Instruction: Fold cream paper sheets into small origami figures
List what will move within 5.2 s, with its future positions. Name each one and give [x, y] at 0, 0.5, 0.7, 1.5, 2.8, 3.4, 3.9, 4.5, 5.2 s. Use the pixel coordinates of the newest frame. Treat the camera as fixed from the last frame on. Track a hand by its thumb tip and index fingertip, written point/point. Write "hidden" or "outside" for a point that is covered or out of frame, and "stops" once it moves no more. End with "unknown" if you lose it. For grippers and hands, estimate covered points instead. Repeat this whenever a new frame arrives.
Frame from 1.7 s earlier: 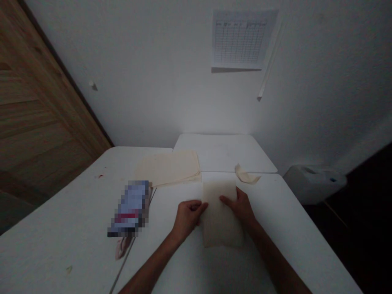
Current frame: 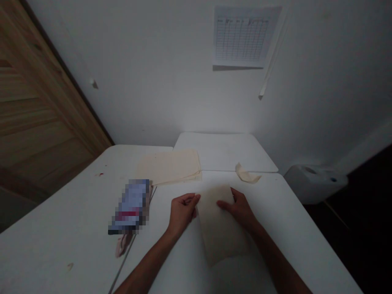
folded cream paper sheet: [222, 224] [222, 224] [222, 223] [222, 224] [222, 225] [223, 229] [222, 234] stops
right hand: [219, 202]/[218, 194] [219, 203]/[219, 194] [220, 203]/[219, 194] [219, 203]/[220, 194] [219, 204]/[219, 194] [222, 199]/[220, 195] [228, 193]/[229, 199] stops

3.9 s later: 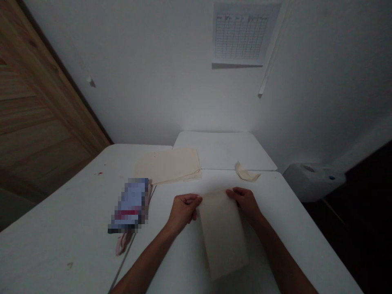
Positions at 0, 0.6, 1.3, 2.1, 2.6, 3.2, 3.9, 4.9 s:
folded cream paper sheet: [222, 232] [220, 236] [220, 234] [219, 221] [219, 221] [218, 217] [218, 208] [217, 203]
left hand: [203, 197]/[203, 202] [203, 198]/[202, 203] [202, 197]/[202, 202] [207, 204]/[205, 213] [205, 204]/[203, 213] [204, 201]/[203, 210] [206, 203]/[202, 213] [204, 201]/[202, 209]
right hand: [228, 191]/[229, 197] [228, 193]/[227, 196] [228, 192]/[227, 196] [232, 188]/[231, 192] [232, 188]/[231, 191] [232, 188]/[230, 192] [232, 187]/[230, 189] [232, 187]/[228, 189]

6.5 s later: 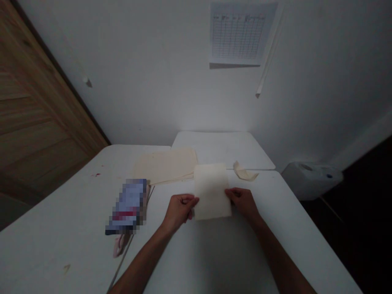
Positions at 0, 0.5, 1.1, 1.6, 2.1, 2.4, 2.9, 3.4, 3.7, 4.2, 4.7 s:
folded cream paper sheet: [212, 191] [216, 186] [216, 187] [210, 193] [211, 195] [212, 195] [210, 195] [210, 197] [210, 197] [210, 199] [209, 200]
left hand: [200, 198]/[198, 205] [204, 203]/[200, 213] [203, 202]/[201, 214] [199, 205]/[194, 217] [196, 207]/[193, 213] [196, 206]/[192, 214] [190, 205]/[189, 210] [217, 249]/[221, 220] [220, 253]/[224, 221] [218, 267]/[223, 227] [219, 270]/[223, 228]
right hand: [226, 190]/[223, 193] [230, 187]/[227, 190] [229, 187]/[227, 191] [225, 195]/[226, 199] [227, 197]/[223, 196] [228, 208]/[225, 199] [227, 218]/[225, 199] [228, 222]/[225, 210] [232, 221]/[224, 212] [235, 228]/[221, 220] [235, 225]/[222, 215]

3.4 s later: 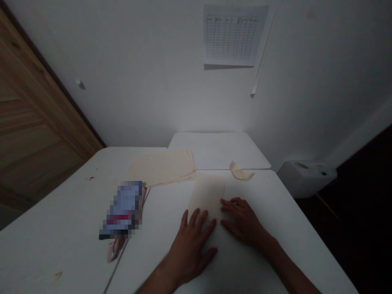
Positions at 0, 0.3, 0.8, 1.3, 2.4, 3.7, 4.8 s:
left hand: [213, 250]/[217, 221] [216, 255]/[220, 222] [215, 268]/[219, 228] [215, 271]/[219, 228] [214, 271]/[217, 227] [205, 250]/[216, 227] [188, 223]/[191, 212]
right hand: [224, 222]/[221, 211] [229, 221]/[220, 213] [231, 228]/[218, 221] [232, 226]/[218, 215] [220, 208]/[223, 188] [219, 230]/[219, 207] [219, 232]/[218, 193]

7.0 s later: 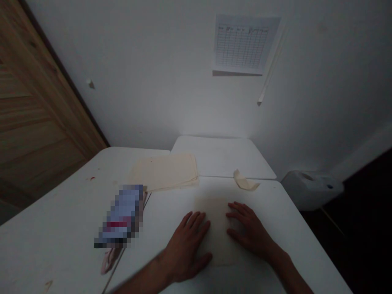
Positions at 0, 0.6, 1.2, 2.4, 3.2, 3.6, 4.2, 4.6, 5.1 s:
folded cream paper sheet: [217, 229] [215, 232] [215, 231] [210, 210] [212, 220] [217, 231] [214, 212] [212, 218] [212, 219]
left hand: [207, 258]/[213, 225] [202, 232]/[205, 216] [200, 216]/[202, 200] [198, 205]/[196, 209] [193, 209]/[197, 209] [197, 214]/[203, 216] [200, 207]/[199, 217] [199, 206]/[198, 221] [199, 207]/[198, 221]
right hand: [230, 233]/[227, 217] [231, 231]/[228, 218] [231, 230]/[228, 216] [226, 205]/[227, 205] [232, 209]/[227, 210] [220, 217]/[214, 213] [218, 204]/[217, 195] [214, 213]/[214, 195] [213, 215]/[213, 195]

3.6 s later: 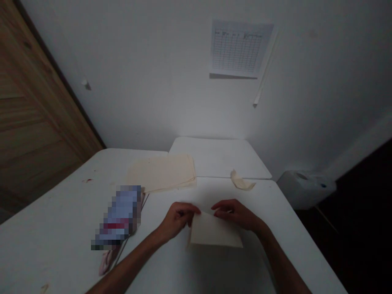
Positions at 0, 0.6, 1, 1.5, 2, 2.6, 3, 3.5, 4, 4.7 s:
folded cream paper sheet: [214, 229] [211, 211] [209, 217] [209, 218] [214, 231] [213, 233] [213, 235] [212, 234] [214, 221] [210, 220]
left hand: [195, 213]/[200, 215] [197, 207]/[197, 217] [196, 205]/[195, 220] [197, 206]/[196, 220] [201, 212]/[196, 230] [200, 212]/[196, 229] [200, 213]/[196, 229] [200, 212]/[195, 227] [208, 224]/[201, 238] [204, 220]/[196, 236]
right hand: [217, 216]/[211, 212] [215, 203]/[214, 194] [211, 212]/[211, 195] [210, 214]/[211, 195] [214, 207]/[213, 202] [216, 203]/[215, 205] [216, 204]/[215, 206] [217, 203]/[216, 208] [223, 198]/[222, 200] [219, 200]/[222, 192]

